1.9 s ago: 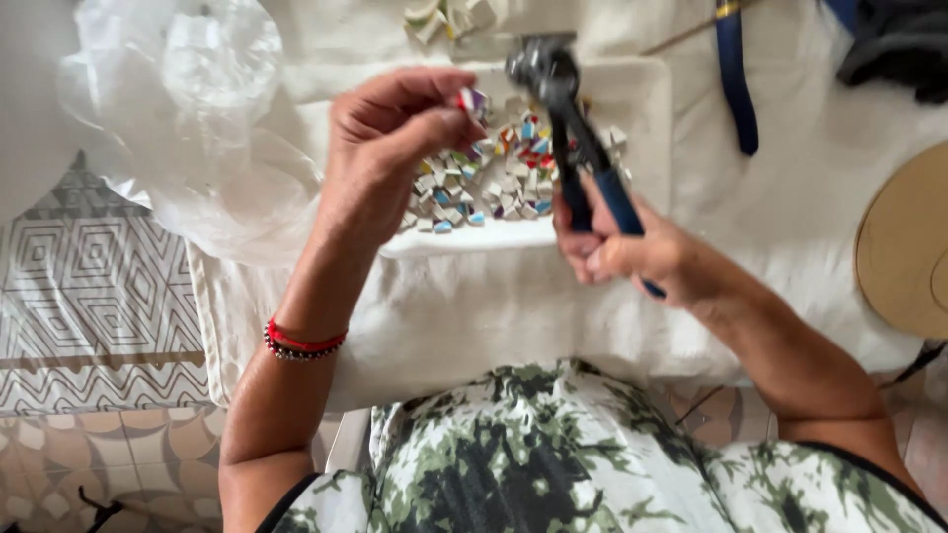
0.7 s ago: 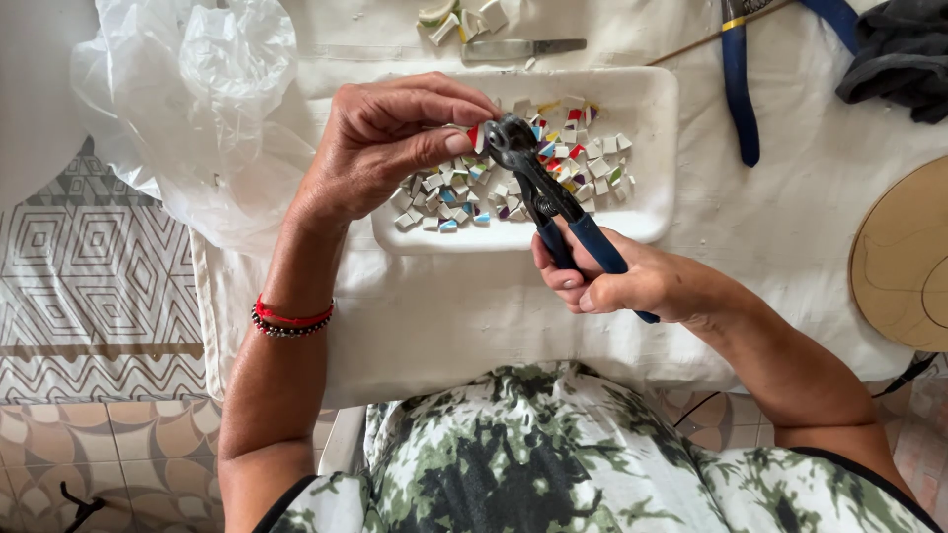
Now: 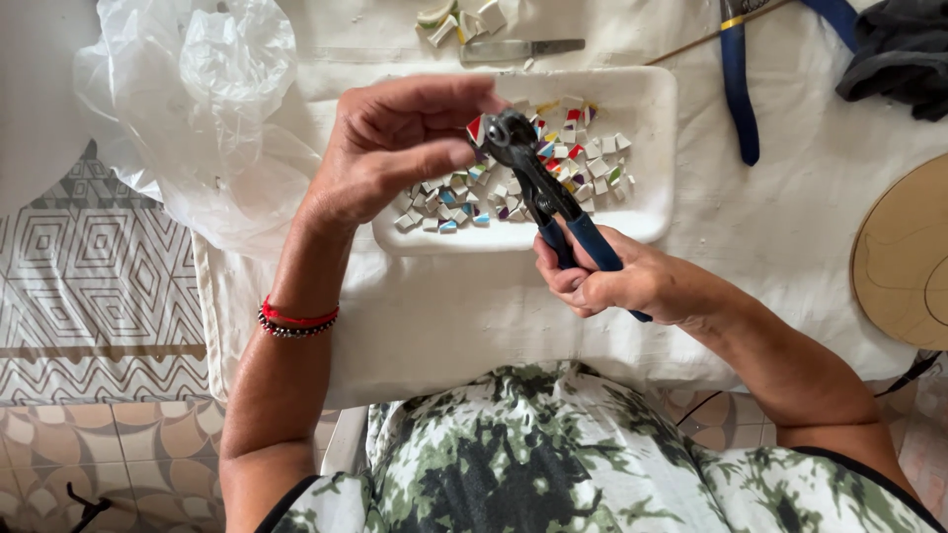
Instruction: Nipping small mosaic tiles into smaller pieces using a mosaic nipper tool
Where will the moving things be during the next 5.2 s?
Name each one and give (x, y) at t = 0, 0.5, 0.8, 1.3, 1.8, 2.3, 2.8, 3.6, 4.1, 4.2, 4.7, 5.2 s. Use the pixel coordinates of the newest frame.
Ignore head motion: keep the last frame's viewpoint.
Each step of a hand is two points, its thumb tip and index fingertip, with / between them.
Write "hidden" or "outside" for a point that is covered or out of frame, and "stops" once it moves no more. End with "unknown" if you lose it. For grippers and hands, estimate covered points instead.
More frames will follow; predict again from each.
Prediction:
mosaic nipper with black head and blue handles: (550, 201) (551, 200) (551, 201) (548, 201) (549, 197) (645, 139) (718, 117) (694, 119) (685, 119) (687, 117) (641, 123) (564, 185)
white tile piece: hidden hidden hidden hidden hidden hidden hidden hidden hidden hidden (492, 124) (468, 114)
left hand: (471, 158)/(486, 82) (487, 154)/(486, 112) (489, 152)/(486, 113) (489, 150)/(486, 111) (489, 140)/(491, 97) (465, 181)/(475, 169) (472, 202)/(484, 184) (498, 168)/(484, 171) (501, 166)/(496, 165) (521, 164)/(526, 158) (482, 138)/(491, 105) (470, 131)/(451, 85)
right hand: (585, 299)/(551, 270) (585, 306)/(553, 272) (584, 305)/(550, 273) (564, 301)/(544, 273) (569, 297)/(549, 269) (630, 247)/(612, 205) (681, 202)/(666, 156) (660, 202)/(647, 163) (654, 208)/(639, 164) (651, 209)/(637, 166) (626, 226)/(603, 187) (581, 287)/(550, 259)

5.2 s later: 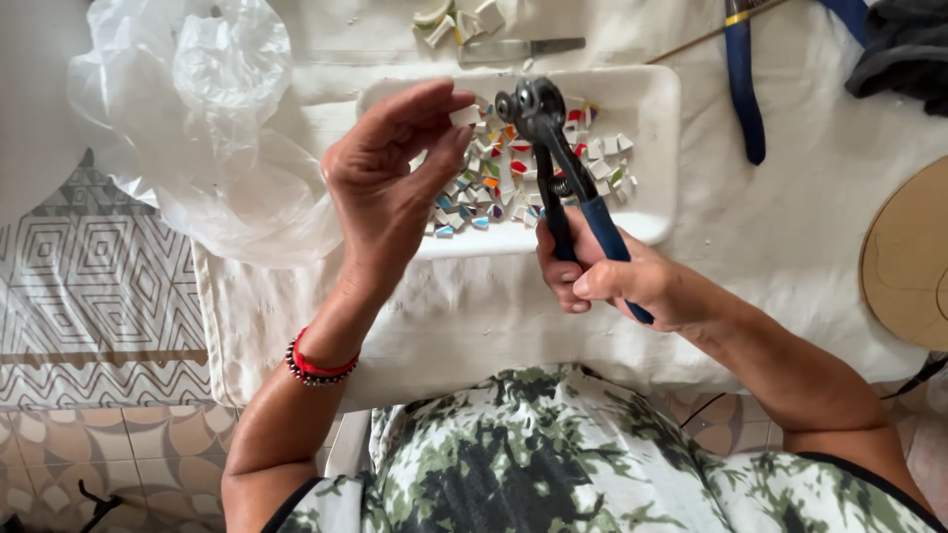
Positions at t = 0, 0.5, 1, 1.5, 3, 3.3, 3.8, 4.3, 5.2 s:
mosaic nipper with black head and blue handles: (566, 187) (547, 210) (546, 206) (549, 213) (547, 216) (578, 202) (742, 105) (675, 117) (574, 193)
white tile piece: (465, 116) (478, 129) (480, 134) (480, 137) (493, 136) hidden hidden hidden hidden
light blue tile piece: hidden hidden hidden hidden hidden hidden hidden (548, 119) (497, 106)
left hand: (468, 133)/(448, 86) (484, 139)/(406, 74) (486, 137)/(395, 58) (486, 161)/(475, 135) (497, 154)/(490, 125) (492, 140)/(512, 109) (607, 144)/(585, 147) (542, 104)/(551, 95) (510, 118)/(504, 95)
right hand: (584, 291)/(552, 261) (572, 315)/(530, 277) (572, 311)/(543, 278) (580, 313)/(541, 284) (567, 322)/(538, 287) (589, 313)/(567, 282) (706, 215)/(687, 170) (666, 237)/(638, 194) (598, 300)/(548, 263)

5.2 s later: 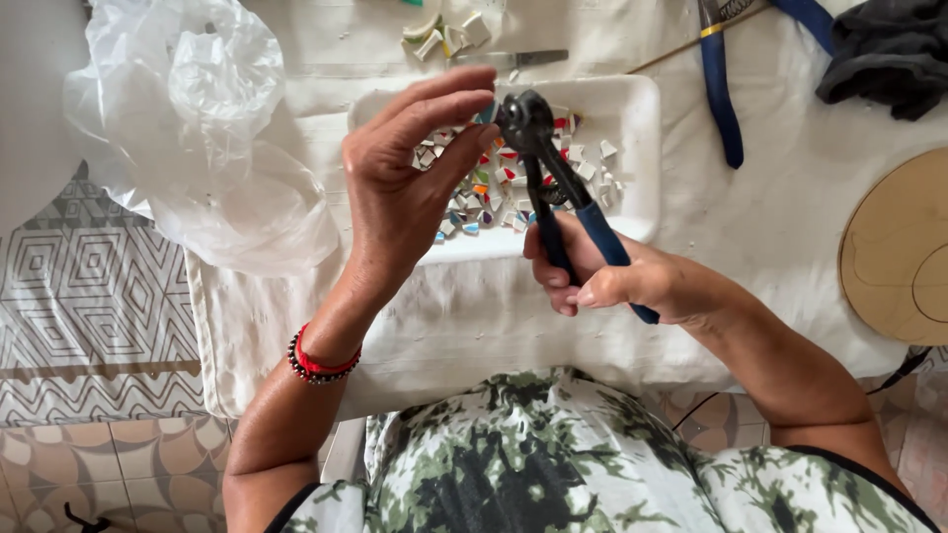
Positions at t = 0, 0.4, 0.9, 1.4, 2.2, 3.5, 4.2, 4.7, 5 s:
mosaic nipper with black head and blue handles: (561, 197) (560, 198) (560, 198) (558, 204) (555, 208) (550, 212) (594, 182) (646, 149) (620, 153)
left hand: (498, 126)/(492, 103) (498, 125)/(497, 110) (501, 132)/(500, 105) (498, 149)/(488, 120) (499, 151)/(489, 127) (498, 146)/(489, 122) (482, 136)/(486, 115) (481, 191)/(476, 186) (491, 178)/(482, 186)
right hand: (587, 301)/(538, 266) (588, 305)/(538, 266) (586, 300)/(542, 262) (584, 306)/(546, 279) (579, 313)/(554, 275) (555, 310)/(555, 280) (617, 296)/(570, 249) (634, 253)/(605, 207) (623, 264)/(589, 220)

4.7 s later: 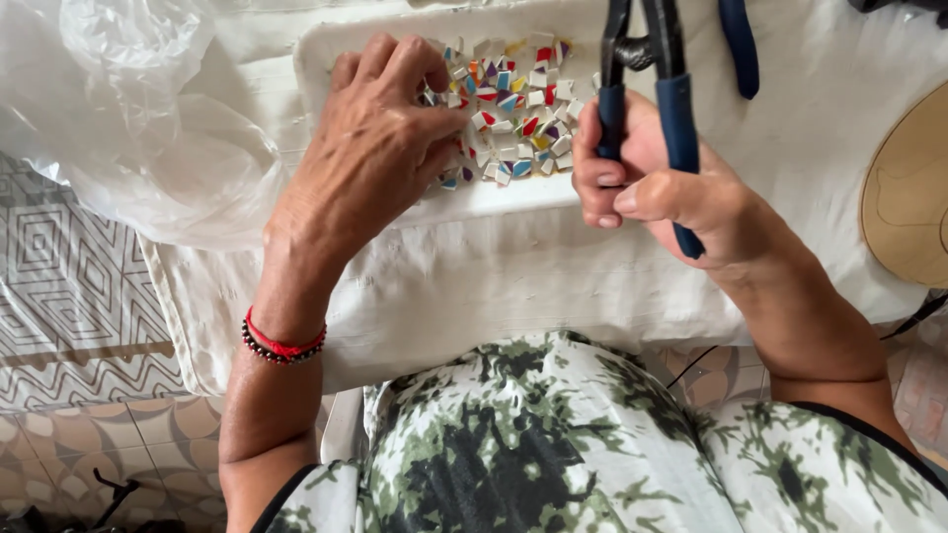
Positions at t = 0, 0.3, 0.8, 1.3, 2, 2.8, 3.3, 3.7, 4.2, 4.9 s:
mosaic nipper with black head and blue handles: (644, 74) (613, 81) (640, 60) (569, 116) (532, 154) (534, 156) (531, 161) stops
green tile piece: hidden hidden (421, 41) (431, 51) (443, 57) (446, 63) (447, 66) stops
left hand: (456, 139)/(449, 134) (464, 123)/(454, 133) (430, 63)/(423, 24) (441, 73)/(421, 38) (451, 67)/(441, 49) (457, 83)/outside (456, 91)/(442, 48) stops
right hand: (629, 203)/(596, 150) (617, 217)/(578, 166) (633, 196)/(593, 141) (589, 239)/(550, 195) (566, 270)/(514, 229) (550, 266)/(530, 237) (557, 274)/(532, 241) (560, 277)/(528, 243) (544, 273)/(534, 243) (555, 285)/(518, 251)

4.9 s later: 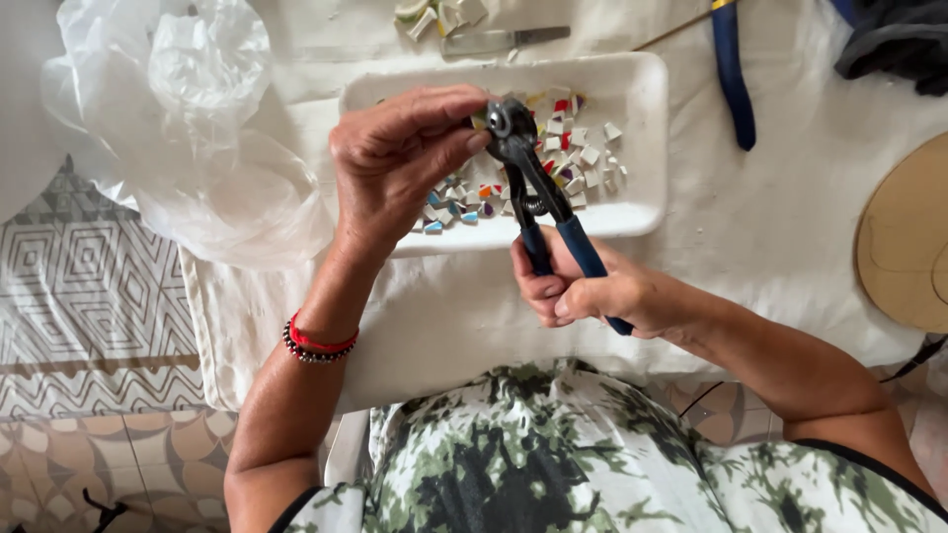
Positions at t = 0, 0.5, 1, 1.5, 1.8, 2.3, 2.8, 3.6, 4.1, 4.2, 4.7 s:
mosaic nipper with black head and blue handles: (544, 204) (541, 204) (541, 204) (544, 205) (543, 206) (545, 205) (572, 200) (601, 205) (567, 191) (561, 195) (550, 203)
left hand: (485, 138)/(478, 107) (484, 134)/(477, 105) (480, 135)/(470, 100) (487, 137)/(478, 106) (485, 137)/(476, 107) (487, 138)/(478, 107) (488, 115)/(506, 104) (561, 139)/(566, 133) (482, 141)/(470, 83) (487, 141)/(476, 91) (495, 127)/(492, 107)
right hand: (567, 313)/(533, 281) (563, 309)/(543, 277) (545, 302)/(547, 277) (561, 309)/(540, 276) (549, 304)/(544, 277) (553, 311)/(546, 282) (560, 300)/(560, 270) (563, 314)/(567, 274) (550, 288)/(550, 258) (546, 291)/(542, 259) (551, 305)/(518, 264)

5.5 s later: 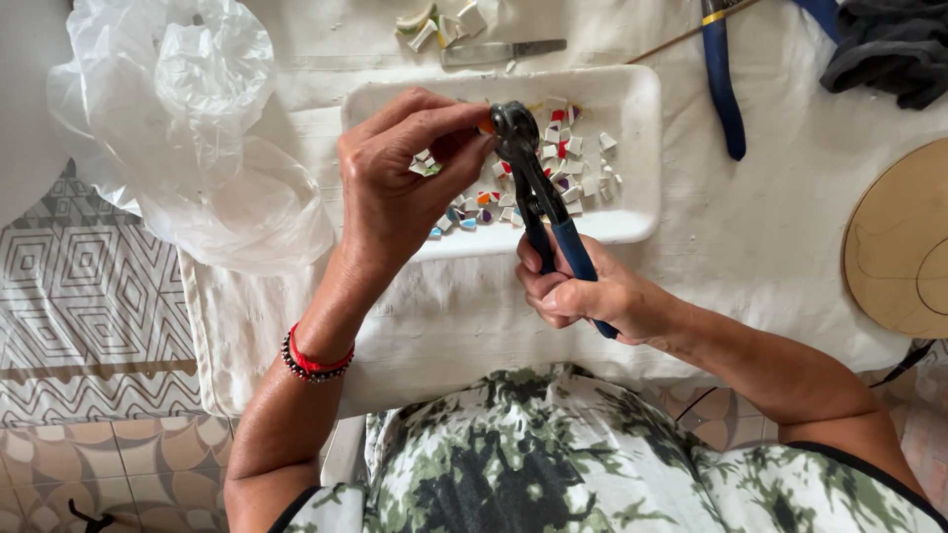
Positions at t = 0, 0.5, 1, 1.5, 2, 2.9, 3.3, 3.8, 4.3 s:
mosaic nipper with black head and blue handles: (542, 207) (543, 217) (543, 219) (544, 213) (568, 197) (661, 136) (675, 133) (672, 133) (661, 133)
orange tile piece: (487, 126) (487, 135) (490, 137) (491, 130) (430, 113) hidden hidden hidden hidden
left hand: (492, 130)/(493, 116) (499, 152)/(493, 122) (500, 148)/(496, 126) (498, 145)/(495, 117) (432, 123)/(438, 124) (506, 221)/(515, 210) (521, 219)/(536, 209) (528, 194)/(520, 203) (463, 154)/(493, 143)
right hand: (549, 304)/(541, 275) (555, 317)/(539, 286) (544, 313)/(538, 288) (552, 321)/(538, 290) (574, 307)/(554, 276) (648, 235)/(616, 186) (652, 223)/(625, 175) (650, 224)/(622, 176) (644, 225)/(620, 181)

